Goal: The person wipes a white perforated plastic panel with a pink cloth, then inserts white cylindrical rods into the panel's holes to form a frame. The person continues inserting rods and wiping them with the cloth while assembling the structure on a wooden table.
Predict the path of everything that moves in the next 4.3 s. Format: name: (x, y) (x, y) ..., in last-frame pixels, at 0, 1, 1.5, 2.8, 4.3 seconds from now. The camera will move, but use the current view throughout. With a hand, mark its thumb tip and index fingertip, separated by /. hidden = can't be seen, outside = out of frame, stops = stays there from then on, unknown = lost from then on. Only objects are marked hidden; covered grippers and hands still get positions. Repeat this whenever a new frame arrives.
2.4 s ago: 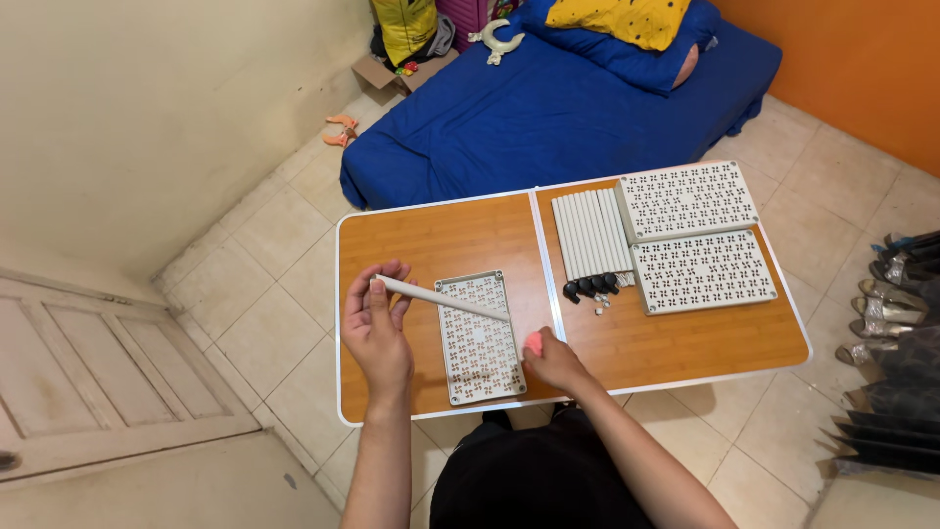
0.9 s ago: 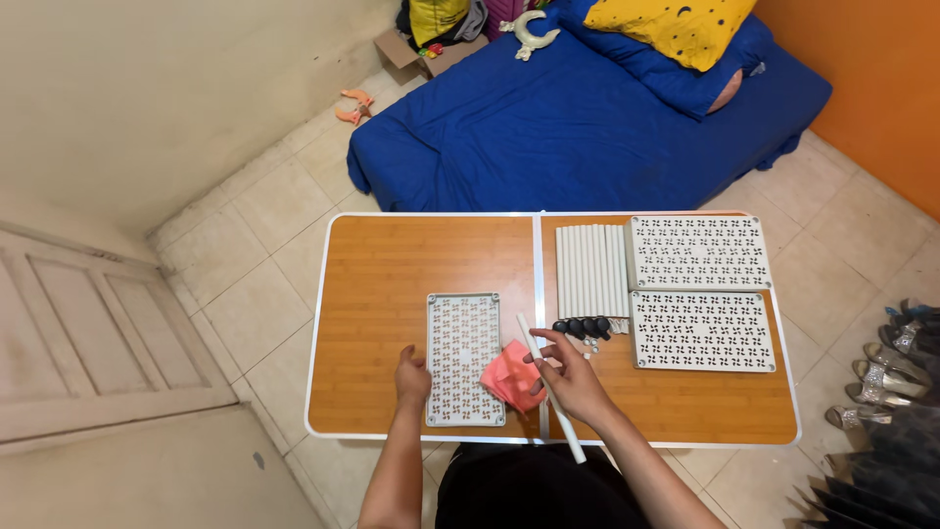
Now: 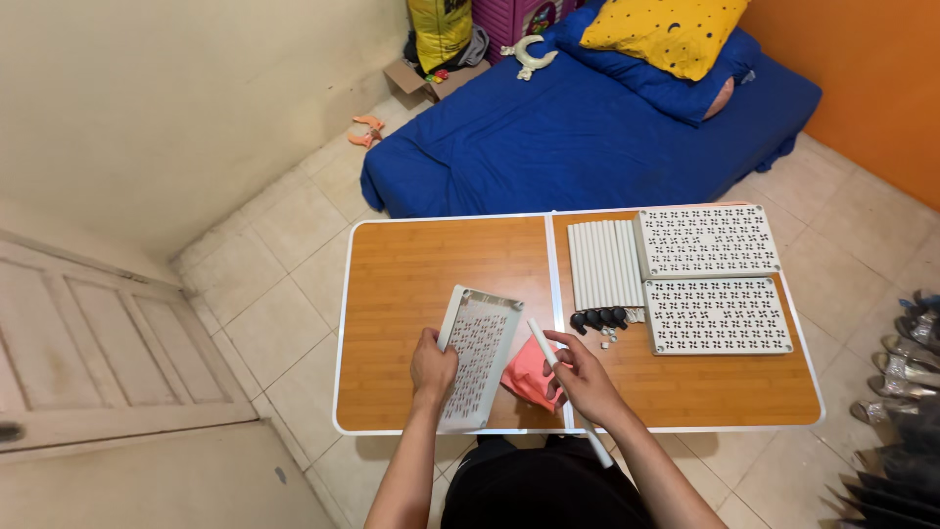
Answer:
white perforated plastic panel: (477, 359) (524, 311) (512, 327) (471, 303) (476, 311)
white cylindrical rod: (570, 392) (533, 360) (531, 363) (582, 380) (584, 396)
left hand: (447, 345)/(438, 336) (513, 357)/(479, 310) (487, 343)/(465, 295) (479, 352)/(453, 301) (475, 362)/(457, 308)
right hand: (555, 365)/(543, 338) (505, 355)/(503, 321) (512, 361)/(502, 328) (515, 366)/(505, 337) (505, 373)/(504, 349)

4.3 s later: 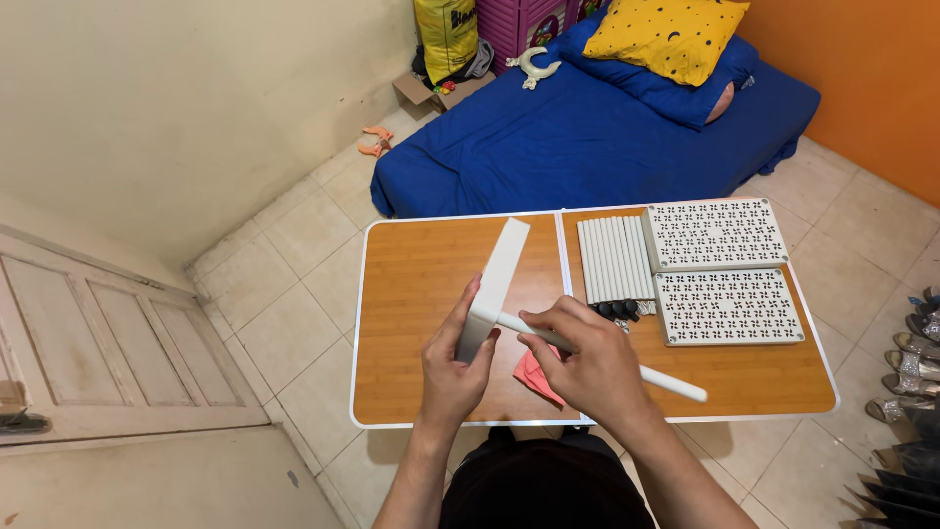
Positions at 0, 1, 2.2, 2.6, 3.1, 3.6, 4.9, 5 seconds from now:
white perforated plastic panel: (492, 291) (483, 297) (473, 309) (491, 321) (475, 316) stops
white cylindrical rod: (601, 357) (602, 356) (591, 371) (597, 385) (575, 357) (548, 345) (539, 341) (539, 348)
left hand: (494, 331)/(478, 277) (498, 352)/(484, 289) (482, 361)/(483, 302) (504, 362)/(501, 334) (488, 361)/(461, 294) (480, 355)/(464, 304) (471, 351)/(471, 331) (486, 356)/(490, 355)
right hand: (524, 338)/(523, 315) (518, 356)/(517, 328) (500, 369)/(501, 347) (503, 373)/(507, 369) (498, 359)/(495, 348) (502, 356)/(483, 344) (534, 363)/(530, 354) (540, 373)/(538, 369)

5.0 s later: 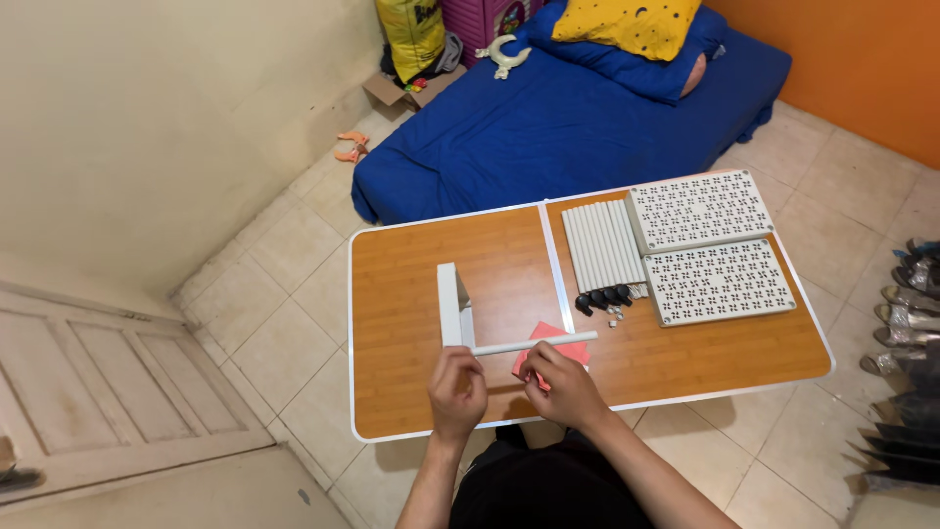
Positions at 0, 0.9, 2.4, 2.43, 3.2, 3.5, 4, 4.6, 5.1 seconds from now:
pink cloth: (555, 350) (570, 340) (750, 316) (751, 315) (784, 276) (780, 345) (701, 472) (701, 472) (704, 495)
white cylindrical rod: hidden hidden (573, 244) (574, 244) (702, 322) (678, 366) (633, 438) (638, 441) (638, 452)
left hand: (472, 366)/(476, 365) (545, 361)/(543, 347) (578, 281)/(569, 279) (577, 280)/(568, 278) (663, 361)/(685, 353) (630, 401)/(640, 430) (591, 465)/(596, 501) (596, 475)/(594, 511) (596, 484)/(591, 521)
right hand: (529, 377)/(526, 373) (638, 361)/(632, 354) (717, 322)/(711, 323) (717, 321)/(709, 319) (787, 249)/(756, 246) (778, 292)/(741, 308) (698, 394)/(665, 410) (703, 400)/(684, 368) (713, 412)/(684, 409)

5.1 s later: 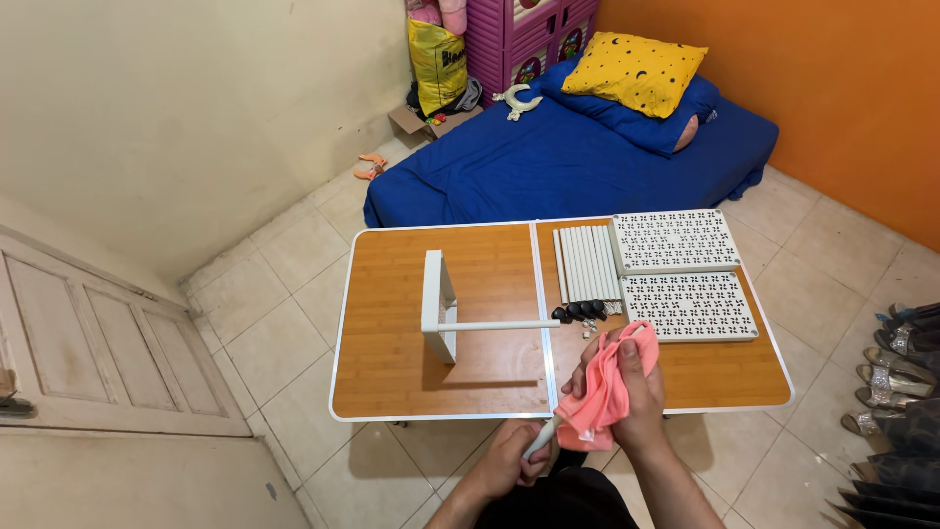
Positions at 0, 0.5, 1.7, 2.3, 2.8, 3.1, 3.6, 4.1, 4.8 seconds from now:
pink cloth: (604, 388) (592, 396) (619, 409) (605, 443) (577, 456) (598, 449) (617, 437) (555, 447) (582, 488)
white cylindrical rod: (576, 400) (570, 406) (603, 411) (604, 421) (602, 415) (603, 421) (602, 419) (577, 400) (513, 407)
left hand: (536, 425)/(528, 458) (531, 431)/(525, 467) (538, 432)/(527, 467) (540, 438)/(526, 472) (538, 438)/(526, 468) (542, 437)/(527, 470) (540, 437)/(524, 472) (532, 424)/(551, 415) (475, 374)/(484, 359)
right hand: (629, 344)/(610, 348) (616, 351)/(587, 363) (665, 345)/(637, 324) (668, 375)/(649, 404) (614, 373)/(614, 407) (642, 365)/(639, 405) (667, 351)/(650, 386) (551, 371)/(557, 401) (509, 437)/(525, 444)

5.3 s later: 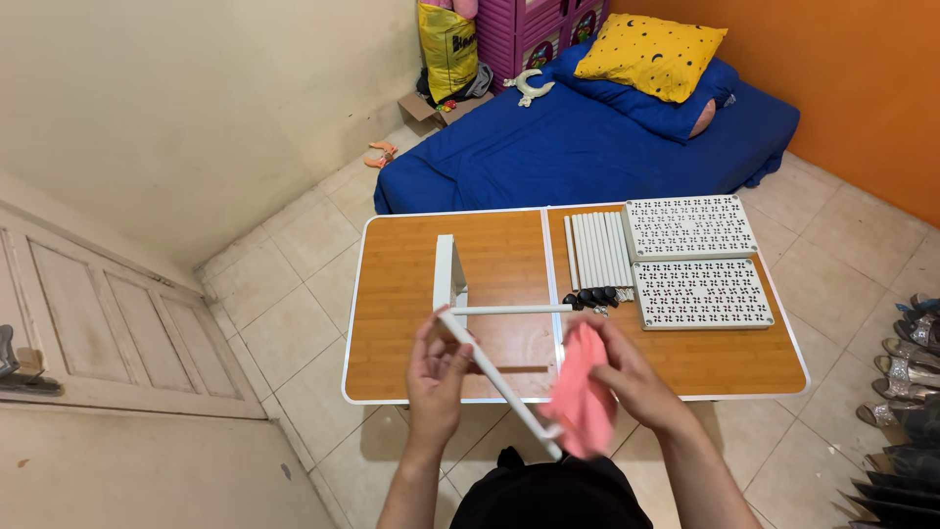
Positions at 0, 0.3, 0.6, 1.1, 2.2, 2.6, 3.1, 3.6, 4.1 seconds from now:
pink cloth: (582, 392) (552, 358) (539, 384) (533, 439) (588, 406) (534, 395) (531, 406) (533, 403) (561, 387)
white cylindrical rod: (499, 384) (533, 418) (542, 422) (530, 424) (475, 380) (530, 409) (532, 417) (539, 417) (570, 387)
left hand: (469, 347)/(450, 308) (512, 368)/(499, 321) (522, 375)/(520, 327) (497, 357)/(497, 334) (424, 338)/(426, 320) (513, 370)/(511, 353) (510, 378)/(509, 356) (519, 364)/(514, 346) (547, 328)/(545, 321)
right hand: (591, 369)/(577, 324) (557, 333)/(563, 290) (523, 348)/(519, 329) (503, 392)/(505, 404) (556, 369)/(548, 366) (520, 358)/(498, 349) (527, 358)/(507, 369) (530, 355)/(517, 346) (553, 336)/(537, 335)

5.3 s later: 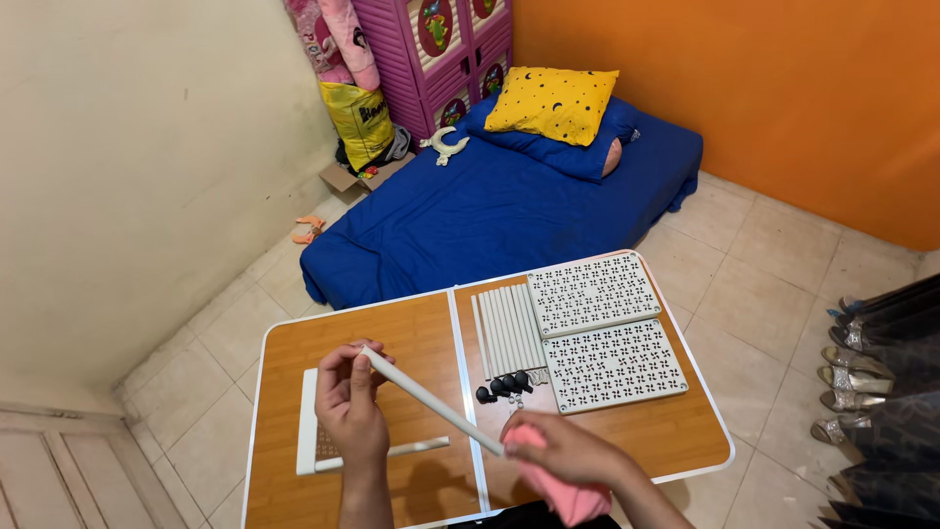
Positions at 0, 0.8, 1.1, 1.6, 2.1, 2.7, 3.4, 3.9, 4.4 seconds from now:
pink cloth: (561, 482) (406, 463) (367, 494) outside outside outside (346, 494) outside outside
white cylindrical rod: (448, 413) (406, 502) (363, 526) outside (319, 521) (324, 470) (319, 492) (347, 507) (390, 484)
left hand: (363, 360)/(365, 352) (387, 425)/(395, 415) (351, 439)/(353, 440) (323, 451)/(320, 452) (277, 446)/(277, 446) (242, 433)/(239, 428) (324, 444)/(319, 440) (325, 452)/(324, 445) outside
right hand: (510, 448)/(508, 441) (406, 404)/(393, 390) (357, 435)/(354, 439) (328, 497)/(330, 509) outside (399, 482)/(410, 483) (329, 459)/(338, 425) (352, 497)/(358, 486) (382, 507)/(384, 510)

